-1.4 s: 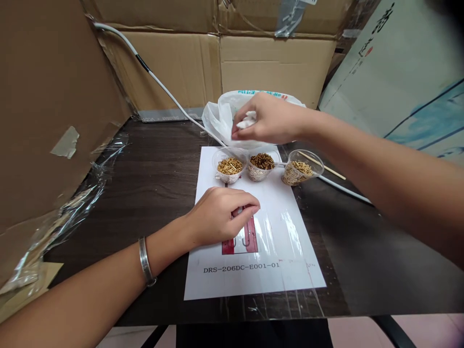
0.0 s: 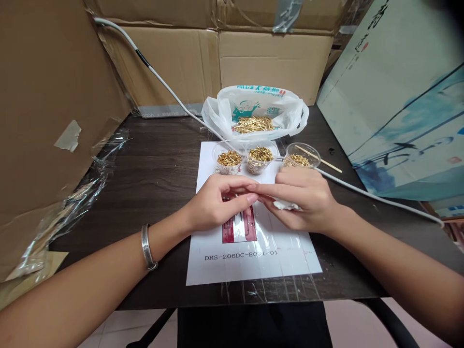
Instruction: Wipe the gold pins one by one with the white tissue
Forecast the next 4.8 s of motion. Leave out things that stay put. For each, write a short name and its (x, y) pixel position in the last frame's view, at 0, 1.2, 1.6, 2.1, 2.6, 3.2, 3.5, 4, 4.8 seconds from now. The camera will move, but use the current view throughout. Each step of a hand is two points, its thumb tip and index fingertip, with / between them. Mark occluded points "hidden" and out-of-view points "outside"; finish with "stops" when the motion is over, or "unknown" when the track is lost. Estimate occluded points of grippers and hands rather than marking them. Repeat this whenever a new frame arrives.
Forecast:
crumpled white tissue: (285, 205) (271, 142) (269, 141) (277, 137) (283, 198) (283, 198) (287, 191) (285, 192) (279, 196)
small gold pin: hidden hidden hidden (258, 148) (261, 184) (257, 190) (259, 190) (257, 193) (254, 200)
left hand: (259, 199)/(265, 201) (255, 197)/(257, 200) (256, 197)/(258, 201) (253, 197)/(256, 200) (253, 190)/(254, 188) (255, 193)/(257, 194) (255, 194)/(255, 196) (255, 198)/(257, 200) (252, 203)/(255, 203)
right hand: (266, 201)/(247, 192) (256, 155)/(257, 153) (255, 154)/(256, 151) (262, 146)/(263, 146) (277, 189)/(268, 189) (264, 196)/(260, 194) (265, 190)/(262, 190) (262, 192)/(261, 193) (258, 201)/(257, 201)

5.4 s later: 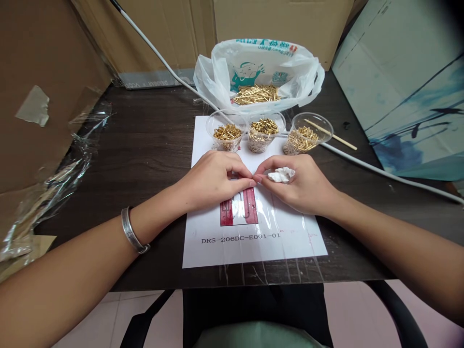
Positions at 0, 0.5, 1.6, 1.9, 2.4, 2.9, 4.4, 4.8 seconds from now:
crumpled white tissue: (281, 175) (262, 174) (258, 177) (258, 176) (260, 175) (260, 175) hidden hidden
right hand: (256, 181)/(256, 182) (261, 178)/(271, 184) (259, 177)/(263, 180) stops

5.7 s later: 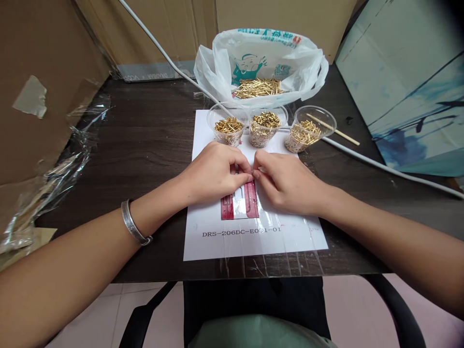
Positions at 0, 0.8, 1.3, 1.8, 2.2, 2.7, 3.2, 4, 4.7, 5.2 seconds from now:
crumpled white tissue: (271, 159) (305, 125) (329, 101) (308, 164) (287, 168) (287, 168) (288, 171) (282, 169) stops
small gold pin: hidden hidden hidden (262, 160) (254, 170) stops

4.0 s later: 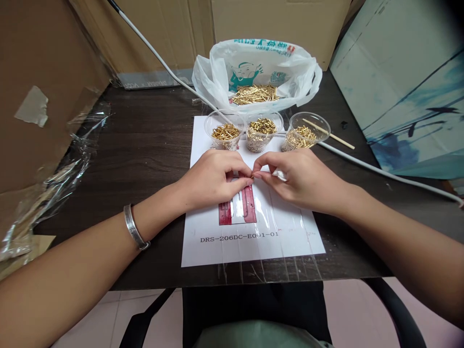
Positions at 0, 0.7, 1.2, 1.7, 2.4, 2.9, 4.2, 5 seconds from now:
crumpled white tissue: (278, 174) (278, 173) (276, 171) (263, 172) (265, 167) (258, 171) (261, 172) hidden
right hand: (259, 175)/(254, 173) (258, 175)/(255, 174) (258, 178)/(258, 169) (257, 174)/(273, 182) (258, 173)/(268, 176) (258, 170)/(264, 180) (255, 175)/(260, 185) (261, 178)/(266, 187)

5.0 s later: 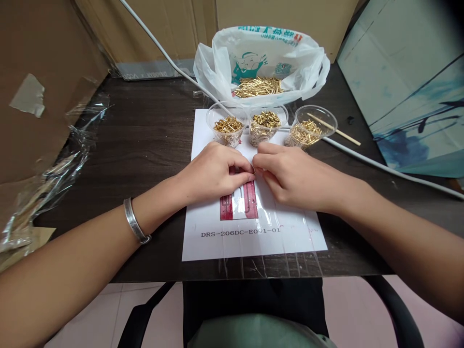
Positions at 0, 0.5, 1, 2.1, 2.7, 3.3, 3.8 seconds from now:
crumpled white tissue: hidden hidden hidden hidden (268, 165) (365, 249) (357, 276)
small gold pin: hidden hidden hidden (251, 171) (255, 174) (264, 171) (259, 73)
left hand: (251, 176)/(251, 182) (252, 177)/(254, 180) (252, 177)/(254, 180) (246, 173)/(250, 181) (249, 178)/(252, 180) (258, 173)/(262, 173) (254, 80)/(264, 77)
right hand: (264, 174)/(268, 182) (259, 171)/(268, 181) (260, 171)/(269, 181) (261, 174)/(265, 182) (263, 170)/(265, 174) (304, 224)/(286, 221) (337, 279)/(329, 262)

